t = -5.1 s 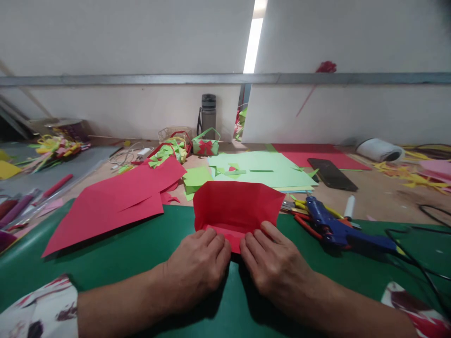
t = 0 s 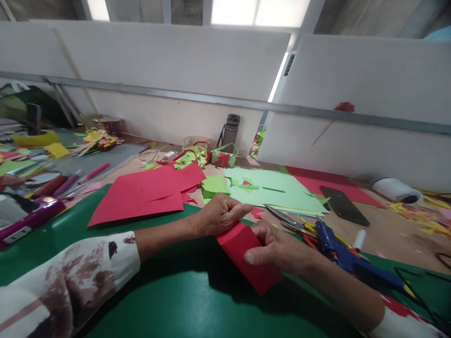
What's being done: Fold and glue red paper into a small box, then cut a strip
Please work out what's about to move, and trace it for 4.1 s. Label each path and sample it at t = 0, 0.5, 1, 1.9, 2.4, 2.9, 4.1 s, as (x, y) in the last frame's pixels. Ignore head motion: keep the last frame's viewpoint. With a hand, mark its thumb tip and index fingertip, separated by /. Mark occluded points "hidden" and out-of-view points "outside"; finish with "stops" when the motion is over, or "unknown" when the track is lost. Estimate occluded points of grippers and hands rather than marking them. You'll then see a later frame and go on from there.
folded red paper: (245, 252) (246, 258) (245, 260) (239, 238) (247, 228) (246, 236) (247, 234)
left hand: (252, 206)/(228, 215) (255, 211)/(229, 219) (257, 219)/(238, 229) (241, 191)/(240, 198) (232, 230)/(239, 239) (229, 242)/(237, 240) (246, 268)/(243, 275)
right hand: (248, 262)/(248, 261) (247, 271)/(250, 267) (247, 277)/(255, 273) (247, 256)/(259, 262) (256, 256)/(263, 255) (264, 244)/(268, 252) (261, 234)/(266, 244)

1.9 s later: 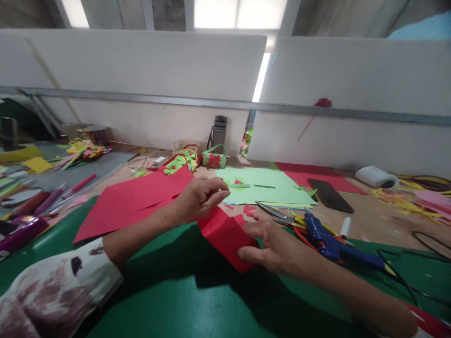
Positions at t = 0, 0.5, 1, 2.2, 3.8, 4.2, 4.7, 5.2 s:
folded red paper: (228, 238) (238, 227) (237, 235) (237, 233) (229, 213) (228, 217) (224, 214) (228, 222)
left hand: (227, 192)/(228, 198) (224, 231)/(230, 239) (221, 242)/(229, 240) (238, 267)/(235, 274) (235, 247)/(236, 255) (223, 246)/(223, 250) (228, 248)/(233, 247) (223, 252)/(230, 259)
right hand: (237, 255)/(250, 259) (248, 254)/(254, 252) (255, 241)/(258, 249) (252, 232)/(256, 241) (243, 246)/(243, 250) (242, 241)/(243, 249) (242, 243)/(236, 251) (244, 251)/(242, 262)

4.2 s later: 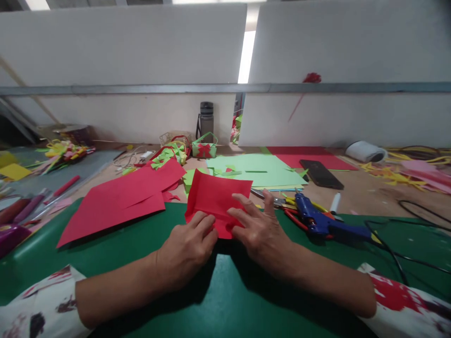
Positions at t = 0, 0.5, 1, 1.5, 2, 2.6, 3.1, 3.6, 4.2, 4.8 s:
folded red paper: (217, 205) (212, 202) (216, 209) (219, 210) (221, 206) (221, 212) (221, 215) (219, 213) (219, 207) (224, 234)
left hand: (212, 233)/(213, 237) (217, 235)/(223, 234) (212, 239)/(220, 245) (205, 240)/(213, 249) (217, 239)/(223, 244) (217, 243)/(219, 253) (211, 246)/(210, 254) (197, 242)/(196, 251) (199, 236)/(200, 239) (205, 260)/(206, 273)
right hand: (232, 227)/(234, 234) (231, 228)/(225, 238) (233, 236)/(231, 247) (241, 236)/(241, 249) (234, 237)/(229, 244) (238, 241)/(230, 251) (241, 241)/(235, 252) (244, 235)/(241, 249) (241, 230)/(238, 243) (243, 284)/(243, 275)

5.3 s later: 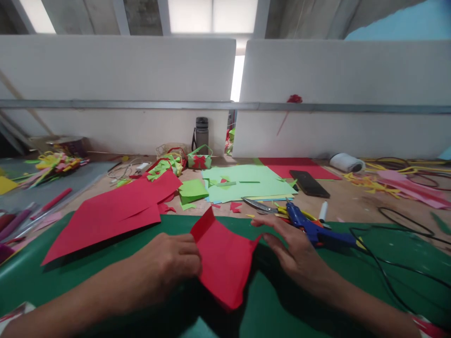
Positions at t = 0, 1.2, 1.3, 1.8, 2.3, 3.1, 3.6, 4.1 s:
folded red paper: (224, 257) (212, 234) (208, 234) (214, 233) stops
left hand: (192, 265)/(197, 285) (185, 255)/(198, 245) (195, 288)/(207, 273) (214, 309)/(215, 274) (226, 332)/(221, 278) (224, 327)/(220, 285) (221, 317)/(219, 282) (221, 320)/(219, 283)
right hand: (267, 233)/(253, 224) (224, 255)/(214, 235) (225, 255)/(215, 235) (229, 254)/(222, 233) (237, 268)/(231, 267) (233, 266)/(232, 276) (227, 260)/(232, 273) (225, 257)/(233, 269)

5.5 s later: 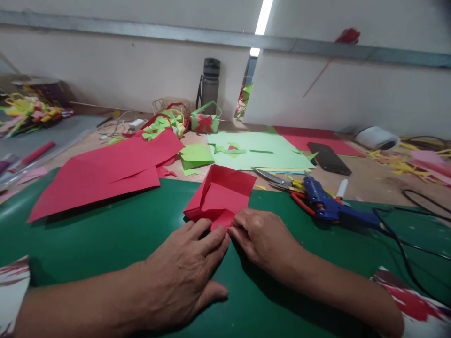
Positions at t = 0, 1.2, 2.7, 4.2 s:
folded red paper: (222, 197) (222, 199) (221, 198) (210, 215)
left hand: (231, 292)/(228, 244) (230, 283)/(227, 256) (230, 284)/(227, 257) (230, 278)/(216, 259)
right hand: (232, 227)/(239, 237) (255, 249)/(242, 239) (233, 224)/(242, 226) (243, 222)/(236, 189)

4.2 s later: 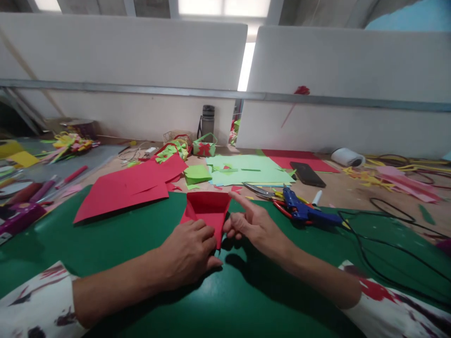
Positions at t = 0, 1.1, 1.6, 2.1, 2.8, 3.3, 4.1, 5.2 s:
left hand: (224, 263)/(213, 251) (205, 251)/(204, 251) (214, 246)/(205, 251) (211, 237)/(204, 250) (206, 240)/(205, 248) (204, 248)/(206, 252) (211, 266)/(209, 249) (215, 295)/(205, 249)
right hand: (229, 212)/(226, 195) (233, 240)/(218, 245) (221, 247)/(223, 247) (216, 237)/(219, 246) (214, 238)/(218, 245) (214, 235)/(219, 243) (218, 235)/(219, 242) (229, 245)/(218, 243)

